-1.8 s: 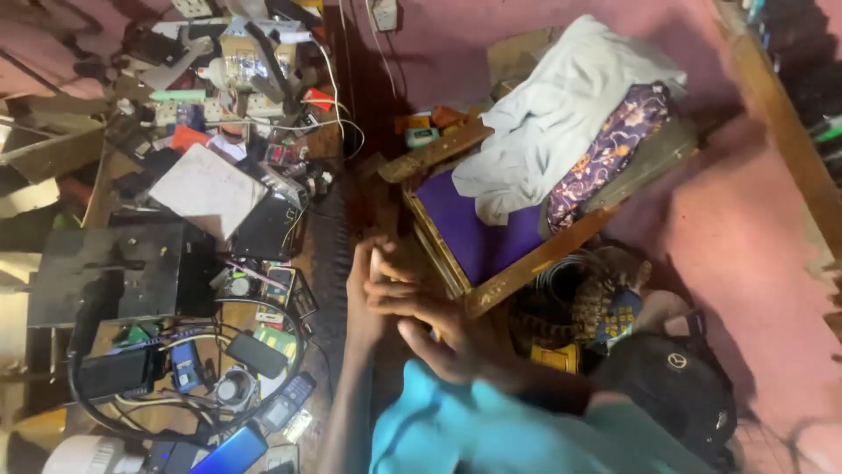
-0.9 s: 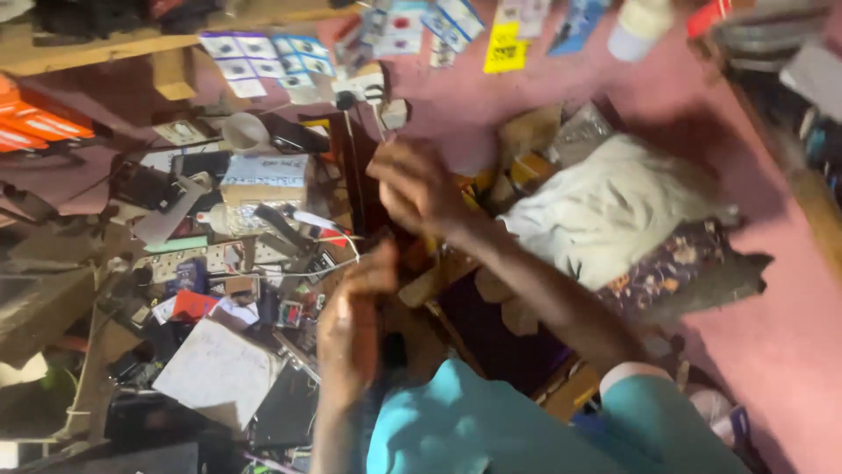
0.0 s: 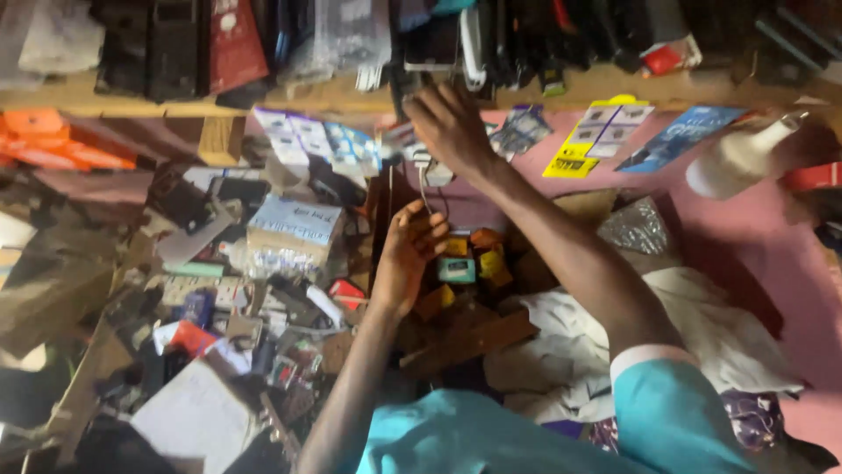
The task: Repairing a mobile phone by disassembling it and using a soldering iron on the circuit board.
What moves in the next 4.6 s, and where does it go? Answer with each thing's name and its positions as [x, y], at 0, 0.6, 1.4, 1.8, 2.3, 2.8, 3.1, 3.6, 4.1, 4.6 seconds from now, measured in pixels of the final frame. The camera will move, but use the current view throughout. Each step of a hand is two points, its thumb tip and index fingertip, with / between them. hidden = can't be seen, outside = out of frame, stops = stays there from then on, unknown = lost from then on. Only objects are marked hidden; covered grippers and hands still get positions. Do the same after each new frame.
black keypad phone body: [405, 95] [404, 77] [416, 100] [454, 116] [468, 131] [427, 154] [426, 161] [429, 162] [433, 159] [446, 168]
left hand: [404, 215]/[421, 205] [398, 138]/[413, 119] [387, 119]/[412, 110] [413, 110]/[435, 101] [428, 116]/[444, 93] [375, 124]/[468, 102] [365, 131]/[460, 115] [371, 126]/[477, 104] [374, 120]/[483, 102] [387, 123]/[478, 101]
right hand: [414, 111]/[409, 100] [419, 92]/[409, 80] [434, 119]/[422, 111] [480, 139]/[492, 135] [496, 169]/[512, 160] [459, 193]/[454, 193] [470, 213]/[467, 202] [470, 215]/[450, 230] [465, 213]/[442, 232] [473, 219]/[444, 232]

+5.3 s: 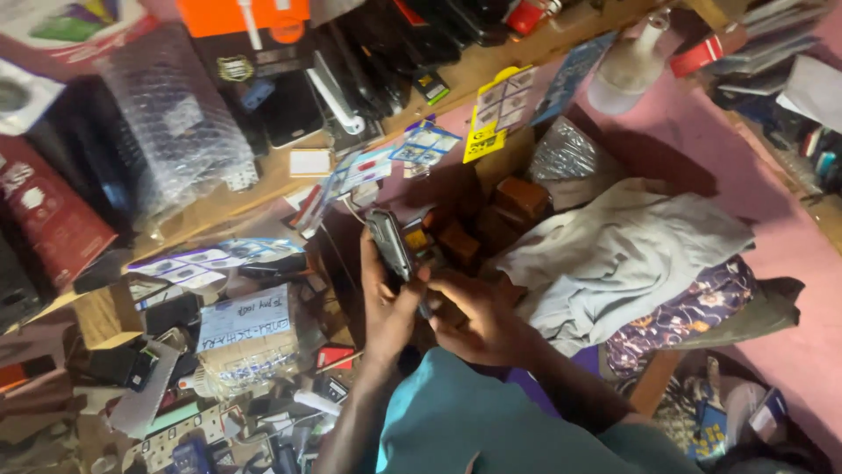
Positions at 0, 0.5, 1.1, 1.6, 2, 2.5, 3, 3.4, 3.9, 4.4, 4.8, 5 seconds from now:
black keypad phone body: [393, 250] [392, 237] [389, 253] [374, 250] [444, 248] [478, 266] [605, 348] [750, 440] outside outside [620, 442] [669, 386]
left hand: [429, 272]/[385, 219] [417, 254]/[374, 205] [412, 267]/[375, 218] [387, 250]/[370, 223] [458, 242]/[444, 212] [492, 274]/[469, 239] [625, 354]/[586, 288] [782, 467]/[704, 380] outside/[727, 447] outside outside/[617, 407] [695, 416]/[672, 371]
right hand: [427, 322]/[413, 294] [400, 124]/[406, 110] [381, 100]/[389, 93] [404, 218]/[398, 199] [459, 314]/[458, 252] [487, 340]/[493, 278] [620, 432]/[613, 365] outside/[776, 452] outside outside [703, 385]/[686, 352] [832, 228]/[833, 216]

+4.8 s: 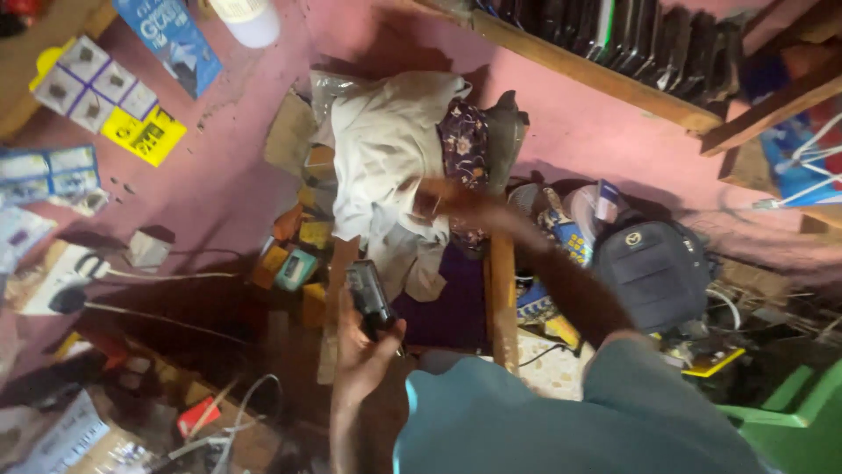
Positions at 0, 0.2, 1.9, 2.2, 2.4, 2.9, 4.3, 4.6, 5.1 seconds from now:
black keypad phone body: [372, 303] [352, 234] [327, 199] [303, 223] [239, 290] outside outside outside outside
left hand: [401, 321]/[361, 278] [378, 243]/[358, 220] [349, 213]/[332, 196] [326, 226]/[289, 216] [280, 289]/[230, 287] outside outside outside outside
right hand: [413, 215]/[399, 198] [473, 37]/[468, 28] [479, 16]/outside [488, 90]/[452, 83] [284, 312]/[249, 291] outside outside outside outside

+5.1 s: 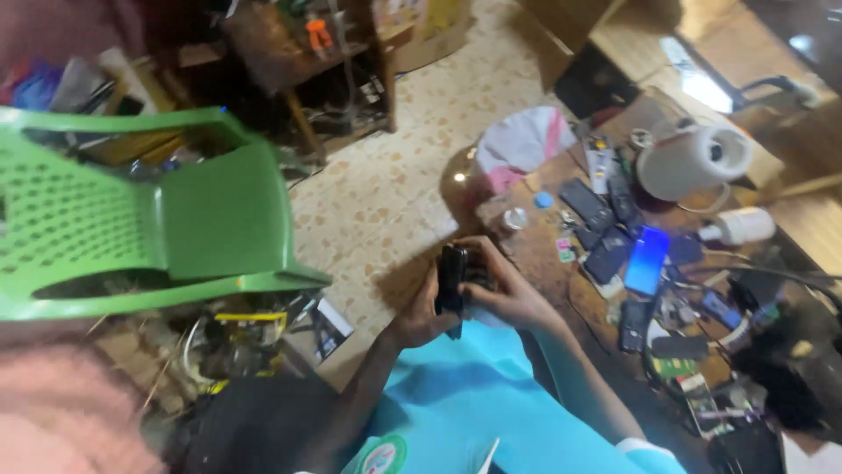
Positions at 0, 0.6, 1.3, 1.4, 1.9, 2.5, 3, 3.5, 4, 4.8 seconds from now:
black keypad phone body: [449, 283] [350, 111] outside [284, 30] [261, 73] [214, 43] [231, 43] [261, 85] [259, 86] [288, 108]
keypad phone front cover: hidden hidden [294, 17] [290, 7] [297, 62] [260, 48] stops
left hand: [465, 324]/[458, 267] [363, 131]/[357, 103] [299, 17]/[305, 17] [291, 34]/[302, 35] [248, 73]/[275, 69] [212, 30]/[233, 40] [223, 32]/[242, 35] [242, 63]/[252, 73] outside [203, 74]/[208, 76]
right hand: [458, 289]/[449, 246] [349, 91]/[338, 77] outside outside [300, 42]/[312, 38] [306, 94]/[307, 94] [343, 181]/[347, 192] [286, 120]/[281, 111] [263, 86]/[266, 84] [286, 109]/[291, 106]

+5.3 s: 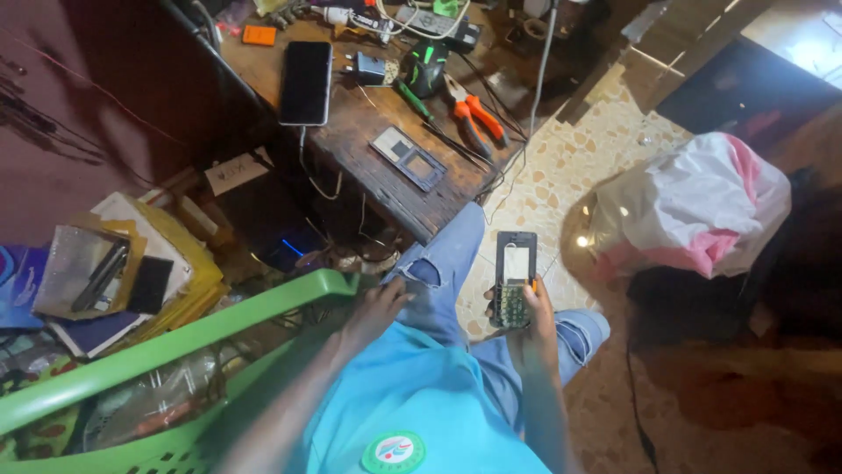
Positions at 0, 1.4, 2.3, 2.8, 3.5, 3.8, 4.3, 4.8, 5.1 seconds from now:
black keypad phone body: [514, 279] [462, 239] [414, 215] [411, 199] [413, 199] [407, 191] [425, 131] stops
touchscreen smartphone: [305, 83] [297, 62] [301, 59] [301, 59] [301, 59] [301, 59] [293, 48] [291, 64] [317, 91]
left hand: [409, 297]/[403, 292] [315, 62]/[258, 12] [392, 170]/[404, 172] [402, 175]/[406, 153] [405, 180]/[414, 161] [393, 168]/[394, 151] [315, 78]/[262, 34] [312, 100]/[261, 40] [343, 125]/[298, 62]
right hand: [527, 286]/[512, 269] [451, 229]/[455, 211] [429, 205]/[414, 198] [432, 195]/[419, 194] [423, 170]/[401, 173] [412, 184]/[401, 185] [423, 120]/[426, 118] [357, 87]/[357, 84] [342, 73]/[315, 80]

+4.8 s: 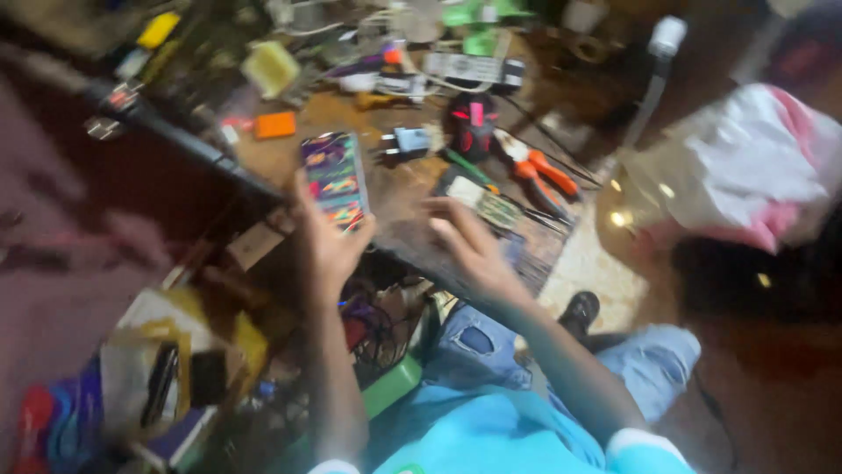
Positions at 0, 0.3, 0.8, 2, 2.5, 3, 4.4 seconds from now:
touchscreen smartphone: [335, 182] [369, 204] [380, 204] [358, 203] [327, 207] [325, 191] [319, 185]
left hand: [371, 221]/[302, 171] [418, 253]/[356, 196] [355, 242]/[351, 194] [287, 255]/[320, 196] [295, 219]/[285, 189] [305, 188]/[272, 169] [298, 211]/[250, 172]
right hand: [433, 220]/[423, 202] [392, 179]/[361, 187] [401, 174]/[368, 183] [394, 185]/[360, 177] [442, 245]/[416, 254] [643, 378]/[645, 378] [541, 345]/[527, 345]

